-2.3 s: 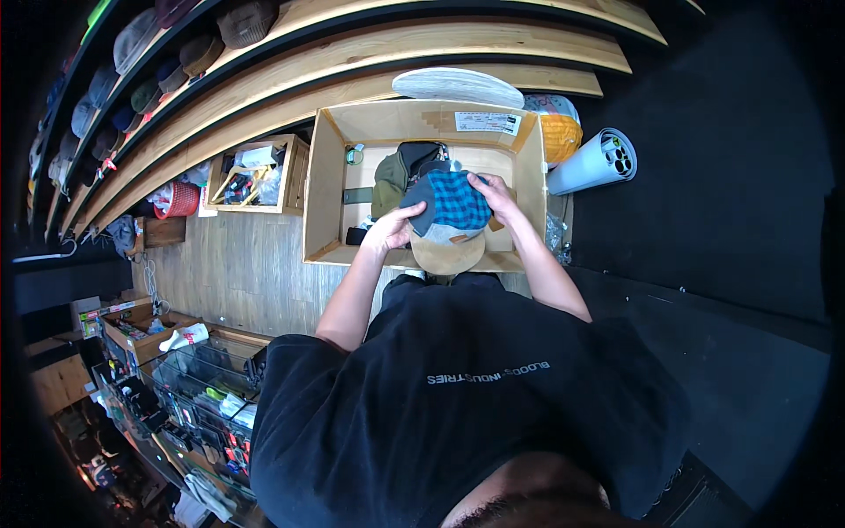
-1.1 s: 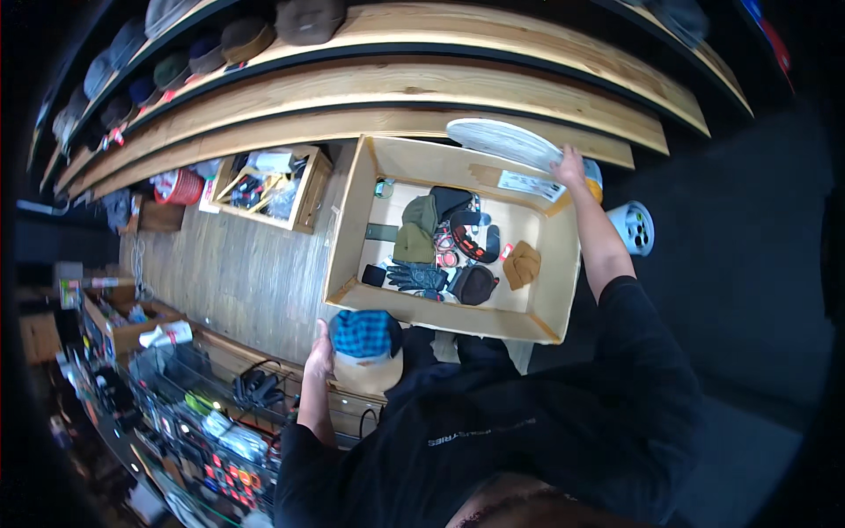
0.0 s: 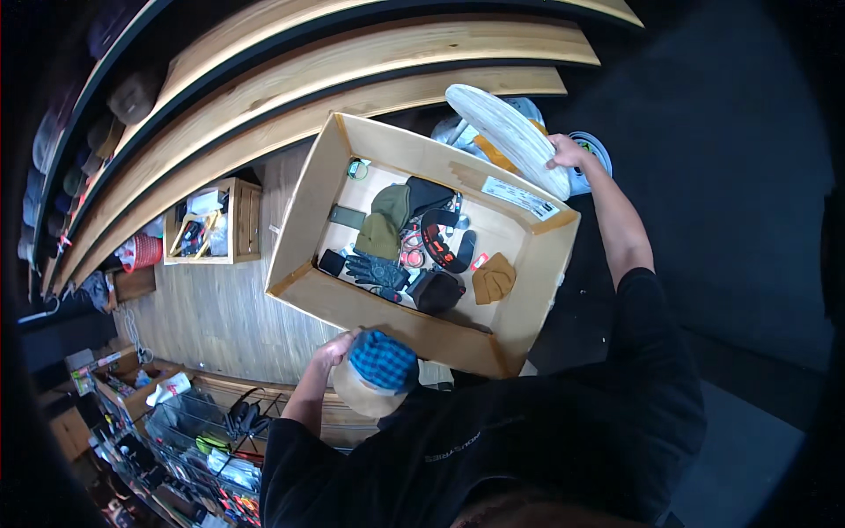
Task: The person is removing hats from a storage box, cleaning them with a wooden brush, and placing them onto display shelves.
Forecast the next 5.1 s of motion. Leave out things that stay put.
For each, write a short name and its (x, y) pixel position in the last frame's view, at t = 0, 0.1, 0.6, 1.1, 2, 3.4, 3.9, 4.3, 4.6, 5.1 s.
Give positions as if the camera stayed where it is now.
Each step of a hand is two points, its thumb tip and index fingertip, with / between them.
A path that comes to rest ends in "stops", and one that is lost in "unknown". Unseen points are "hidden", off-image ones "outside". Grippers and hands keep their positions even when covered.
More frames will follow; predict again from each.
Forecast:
blue plaid cap with tan brim: (378, 371) (383, 356) (390, 306) (361, 312) (154, 393) outside outside outside outside (197, 526)
round white board: (508, 137) (500, 140) (481, 137) (448, 144) stops
large open cardboard box: (422, 244) (430, 228) (432, 214) (423, 237) stops
left hand: (365, 329)/(375, 337) (374, 312)/(381, 322) (379, 269)/(387, 277) (332, 264)/(353, 278) (153, 436)/(147, 416) outside outside outside outside outside
right hand: (547, 169)/(538, 150) (540, 168)/(529, 152) (522, 161)/(520, 144) (478, 272)/(481, 261) (136, 347)/(142, 360) (177, 510)/outside (168, 510)/(173, 521) (176, 519)/(182, 526) outside outside

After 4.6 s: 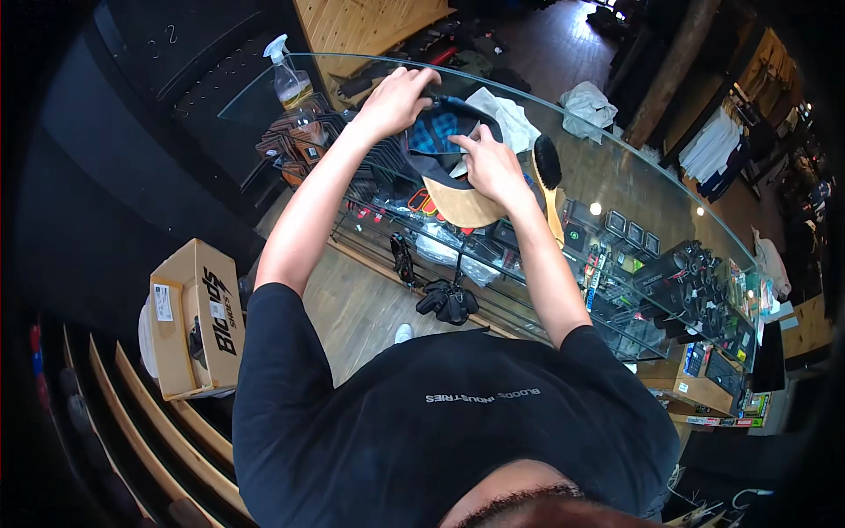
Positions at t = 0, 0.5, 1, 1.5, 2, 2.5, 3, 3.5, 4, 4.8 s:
left hand: (426, 100)/(434, 85) (440, 148)/(437, 141) (423, 142)/(438, 131) (419, 139)/(431, 131) (435, 151)/(428, 144) (436, 152)/(435, 145) (435, 143)/(437, 140) (434, 134)/(436, 130) (432, 127)/(431, 121) (426, 141)/(428, 133)
right hand: (470, 157)/(455, 140) (457, 152)/(474, 139) (460, 151)/(458, 146) (442, 148)/(441, 132) (445, 146)/(448, 141) (449, 132)/(454, 131) (451, 150)/(459, 137) (454, 153)/(462, 128) (443, 175)/(438, 147) (450, 165)/(450, 151)

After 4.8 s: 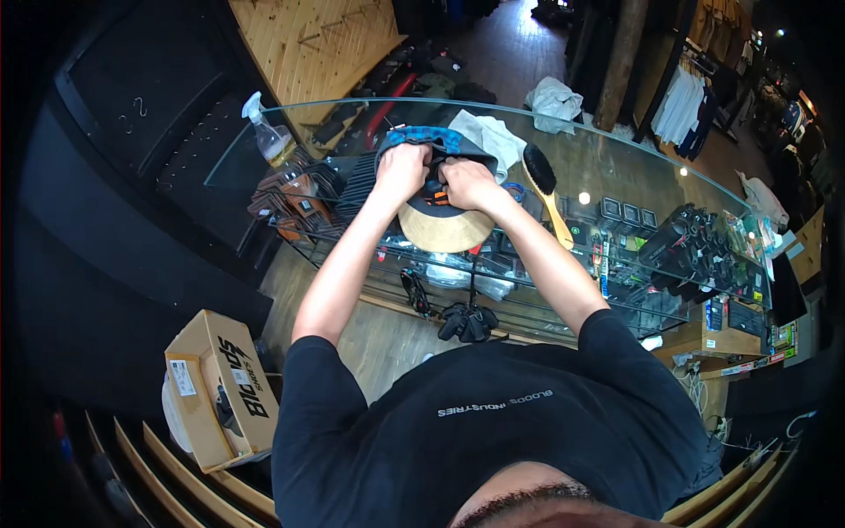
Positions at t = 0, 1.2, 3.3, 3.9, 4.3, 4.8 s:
blue plaid cap with tan brim: (440, 189) (443, 204) (486, 315) (438, 272) (316, 275) (342, 216)
left hand: (424, 169)/(424, 161) (430, 203)/(440, 166) (496, 285)/(507, 261) (402, 215)/(415, 209) (283, 247)/(298, 231) (274, 168)/(296, 164)
right hand: (451, 187)/(447, 174) (443, 202)/(449, 199) (511, 240)/(528, 240) (446, 172)/(465, 174) (287, 183)/(335, 204) (390, 153)/(387, 154)

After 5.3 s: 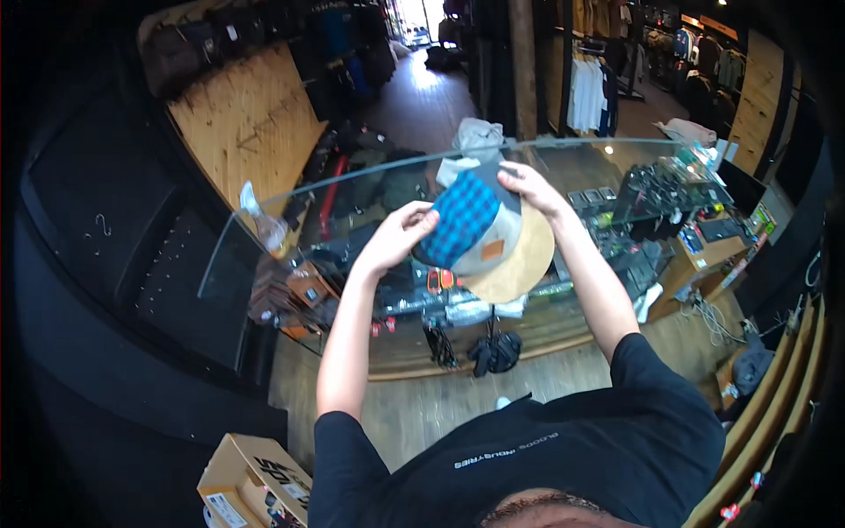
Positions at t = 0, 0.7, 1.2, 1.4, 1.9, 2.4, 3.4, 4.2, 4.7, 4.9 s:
blue plaid cap with tan brim: (483, 232) (456, 201) (399, 213) (378, 222) (378, 228) (379, 231) (372, 240) (489, 399) (571, 287) (592, 240)
left hand: (439, 217)/(437, 211) (437, 185)/(432, 185) (367, 192)/(379, 190) (361, 197)/(373, 199) (355, 210)/(366, 207) (353, 212)/(360, 209) (330, 236)/(336, 231) (453, 394)/(454, 365) (559, 278)/(537, 234) (585, 214)/(565, 197)
right hand: (497, 175)/(481, 171) (476, 151)/(474, 151) (233, 233)/(199, 347) (144, 272)/(120, 354) (126, 317)/(114, 360) (162, 339)/(157, 388) (695, 337)/(660, 347) (478, 388)/(475, 358) (551, 248)/(565, 252) (569, 183)/(584, 202)

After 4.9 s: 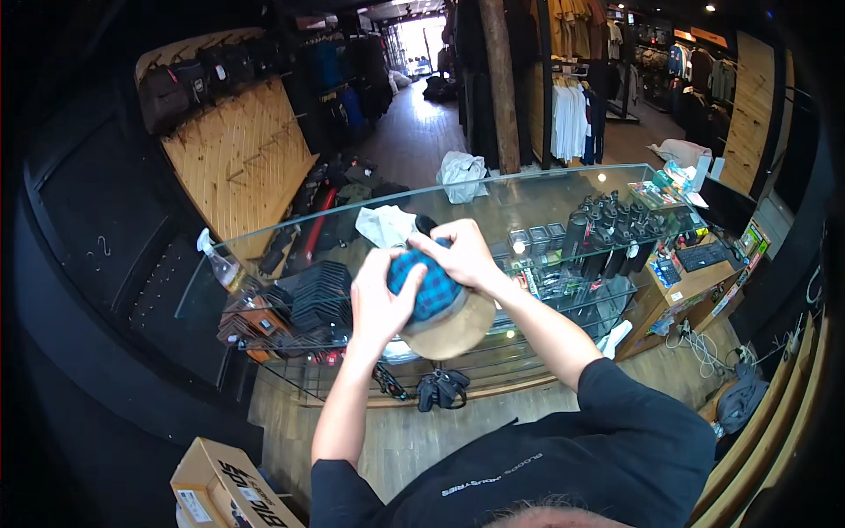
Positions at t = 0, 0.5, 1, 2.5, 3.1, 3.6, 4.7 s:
blue plaid cap with tan brim: (438, 297) (371, 261) (328, 360) (285, 410) (301, 390) (314, 402) (317, 380)
wooden brush with black bristles: (428, 227) (428, 227) (440, 235) (339, 417) (261, 297) (301, 363) hidden
left hand: (423, 272)/(403, 255) (323, 227)/(326, 234) (288, 318)/(307, 318) (243, 416)/(255, 392) (254, 403)/(267, 383) (267, 410)/(280, 388) (259, 462)/(296, 410)
right hand: (412, 239)/(440, 256) (445, 228)/(451, 223) (459, 245)/(459, 228) (372, 430)/(355, 410) (296, 331)/(289, 303) (338, 370)/(319, 349) (344, 351)/(327, 363)

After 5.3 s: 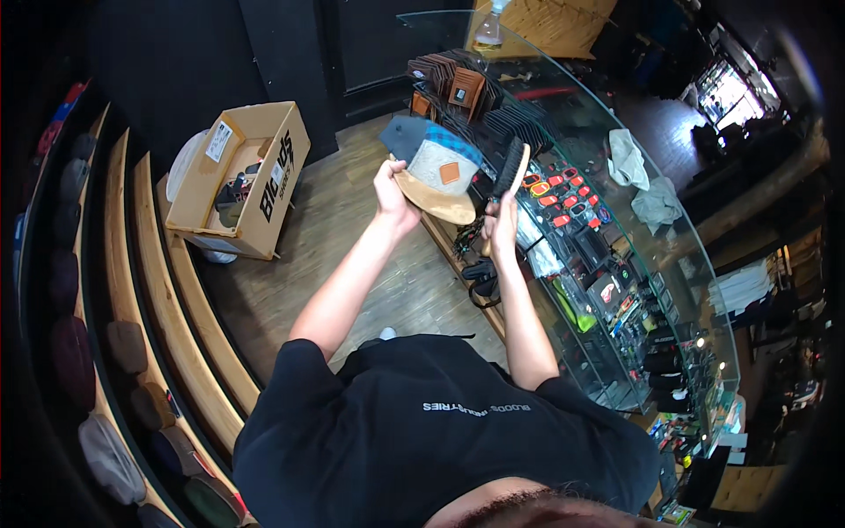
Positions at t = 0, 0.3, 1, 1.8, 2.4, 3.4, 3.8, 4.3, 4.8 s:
blue plaid cap with tan brim: (433, 165) (410, 178) (379, 191) (356, 154) (481, 181) (430, 175) (359, 150) (339, 145) (343, 169)
wooden brush with black bristles: (511, 178) (411, 175) (358, 160) (442, 189) (512, 228) (404, 195) (385, 194) (428, 128) (424, 141)
left hand: (403, 162)/(424, 152) (392, 188)/(402, 175) (359, 202)/(365, 172) (319, 165)/(336, 151) (430, 181)/(453, 174) (378, 200)/(394, 182) (314, 163)/(330, 150) (292, 149)/(309, 139) (304, 162)/(322, 153)
right hand: (508, 191)/(496, 198) (438, 195)/(442, 174) (376, 161)/(389, 147) (458, 208)/(464, 191) (534, 251)/(539, 234) (430, 215)/(433, 196) (422, 211)/(426, 190) (423, 164)/(439, 161) (401, 177)/(418, 176)

